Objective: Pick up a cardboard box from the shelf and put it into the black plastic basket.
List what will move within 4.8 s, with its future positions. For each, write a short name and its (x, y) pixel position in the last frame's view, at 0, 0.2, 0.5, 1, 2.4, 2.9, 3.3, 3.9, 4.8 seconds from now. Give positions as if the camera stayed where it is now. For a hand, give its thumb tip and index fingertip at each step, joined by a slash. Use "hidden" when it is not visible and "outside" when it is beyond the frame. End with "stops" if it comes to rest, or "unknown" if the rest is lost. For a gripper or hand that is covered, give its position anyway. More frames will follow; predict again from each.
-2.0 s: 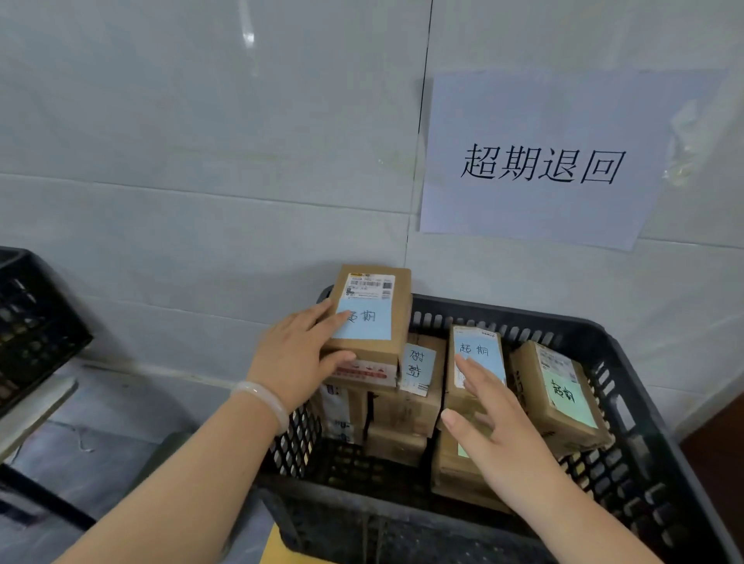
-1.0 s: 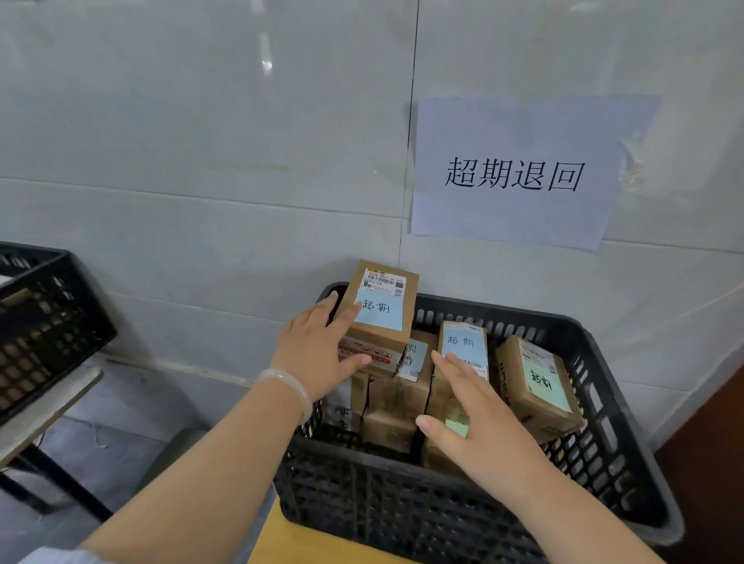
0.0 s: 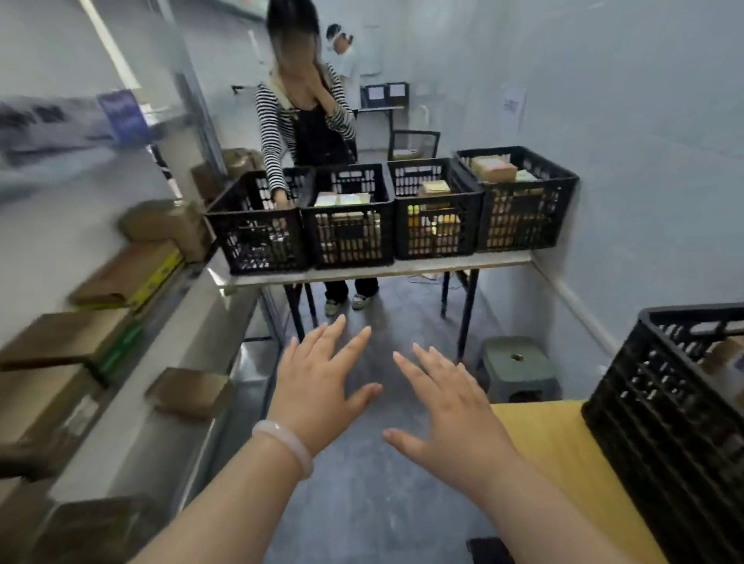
cardboard box with yellow and red tape: (16, 512) (16, 512) (16, 512) (16, 512) outside outside outside outside outside
plain cardboard box with green note: (44, 416) (44, 416) (44, 416) (44, 416) (44, 416) (44, 416) (44, 416) (44, 416) outside
left hand: (378, 384)/(366, 325) (276, 399)/(253, 341) (57, 457)/(18, 400) outside outside outside outside outside (8, 406)/outside
right hand: (384, 429)/(396, 348) (286, 427)/(293, 343) (52, 509)/(45, 411) outside outside outside outside outside (17, 397)/(0, 375)

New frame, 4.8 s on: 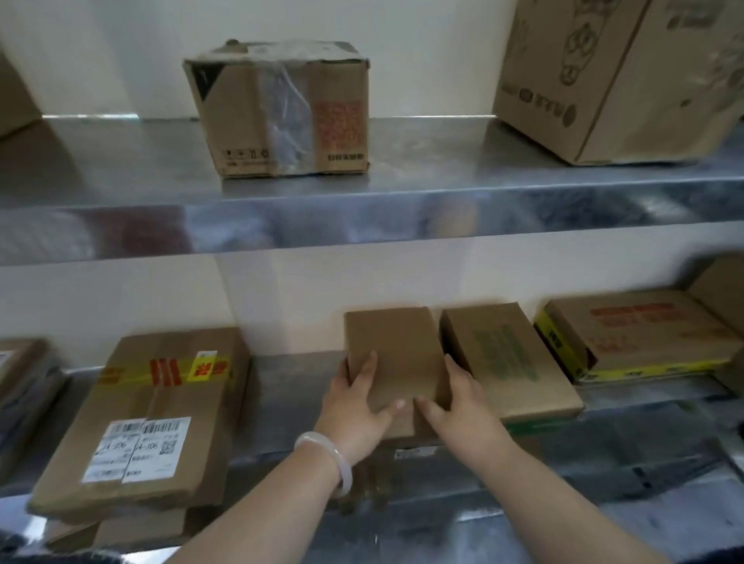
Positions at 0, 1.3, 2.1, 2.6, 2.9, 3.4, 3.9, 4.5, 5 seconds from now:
plain cardboard box with green note: (395, 372) (372, 371) (365, 365) (388, 345) (434, 394) hidden hidden hidden hidden
left hand: (404, 394)/(370, 347) (393, 378)/(325, 344) (391, 400)/(316, 341) (339, 366)/(329, 321) (384, 417)/(390, 344) unknown
right hand: (416, 392)/(434, 351) (400, 382)/(415, 331) (381, 398)/(382, 346) (407, 376)/(443, 316) (440, 444)/(505, 386) unknown

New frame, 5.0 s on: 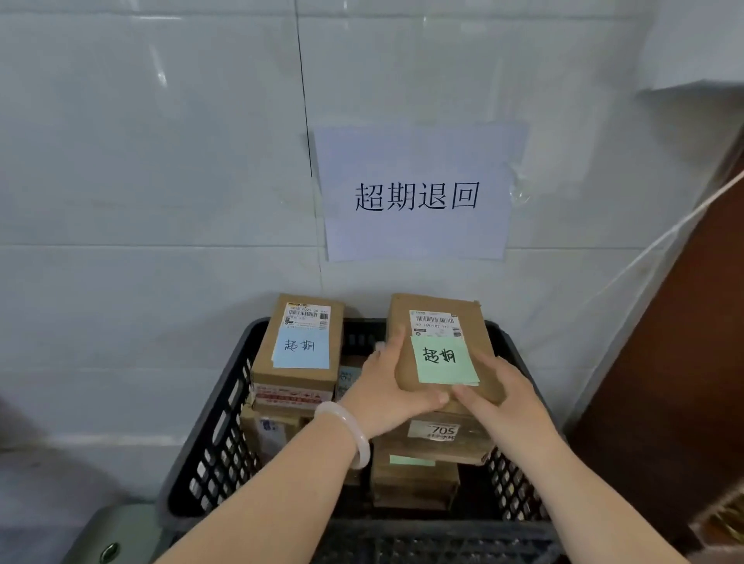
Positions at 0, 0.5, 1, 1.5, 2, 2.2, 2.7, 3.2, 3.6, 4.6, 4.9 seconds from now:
plain cardboard box with green note: (439, 366) (446, 358) (464, 362) (464, 362) hidden hidden hidden hidden hidden hidden hidden
left hand: (447, 397)/(405, 321) (459, 383)/(426, 327) (400, 402)/(373, 325) outside unknown
right hand: (452, 384)/(467, 346) (464, 364)/(470, 337) (407, 425)/(409, 345) outside unknown

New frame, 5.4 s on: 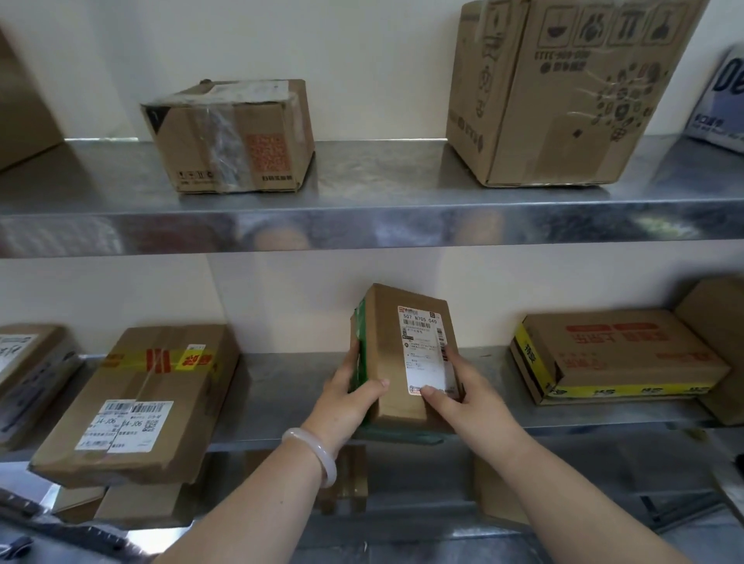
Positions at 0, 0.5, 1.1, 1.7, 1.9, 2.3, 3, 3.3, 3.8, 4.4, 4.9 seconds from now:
cardboard box with green tape: (403, 363) (370, 371) (361, 374) (361, 374) (361, 374) (361, 374) (361, 374) (361, 374) (361, 374) (361, 374) hidden
flat red-printed box with yellow tape: (618, 355) (618, 355) (618, 355) (608, 352) (603, 353) (569, 360) (581, 358) (576, 350) (578, 362) (624, 357) outside
left hand: (389, 376)/(365, 336) (367, 392)/(341, 346) (480, 379)/(464, 316) (597, 358)/(567, 328) (590, 362)/(559, 331) (548, 363)/(499, 336) (540, 321)/(497, 328) (527, 341)/(498, 329) (530, 337)/(494, 338) (593, 347)/(556, 301) outside
right hand: (421, 387)/(433, 342) (379, 402)/(393, 354) (498, 385)/(528, 343) (684, 362)/(699, 333) (678, 356)/(691, 327) (655, 358)/(649, 339) (690, 311)/(677, 325) (679, 321)/(683, 330) (686, 336)/(687, 339) (723, 380)/outside outside

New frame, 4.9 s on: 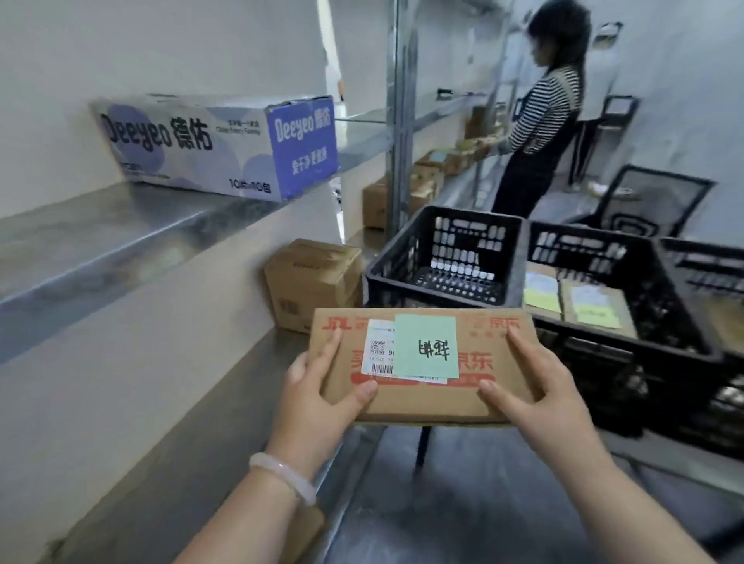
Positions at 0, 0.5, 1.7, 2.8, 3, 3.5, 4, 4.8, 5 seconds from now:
flat red-printed box with yellow tape: (421, 365) outside hidden hidden hidden hidden hidden hidden hidden
left hand: (375, 384)/(342, 328) outside unknown

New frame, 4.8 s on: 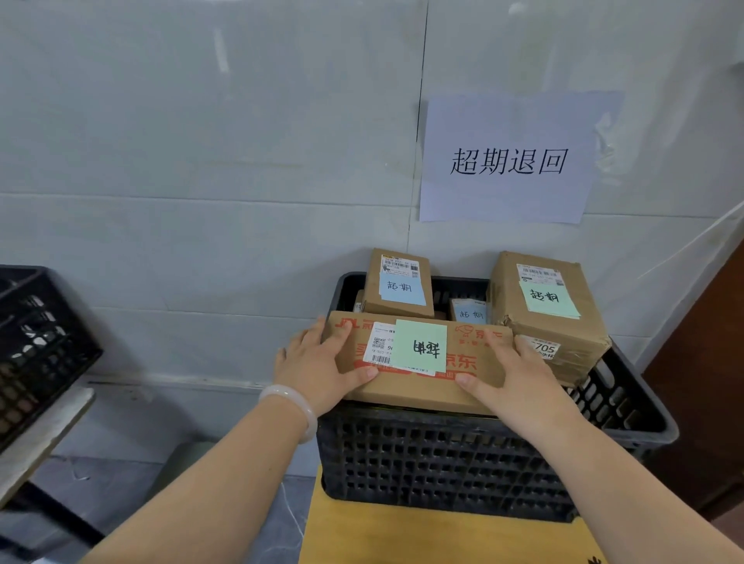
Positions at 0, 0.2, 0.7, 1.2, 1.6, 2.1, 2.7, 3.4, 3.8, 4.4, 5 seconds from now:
flat red-printed box with yellow tape: (418, 361) (399, 370) (399, 370) hidden hidden hidden hidden hidden hidden hidden hidden
left hand: (375, 365)/(347, 316) (365, 372)/(336, 317) outside unknown
right hand: (457, 372)/(490, 324) (405, 393)/(420, 323) outside unknown

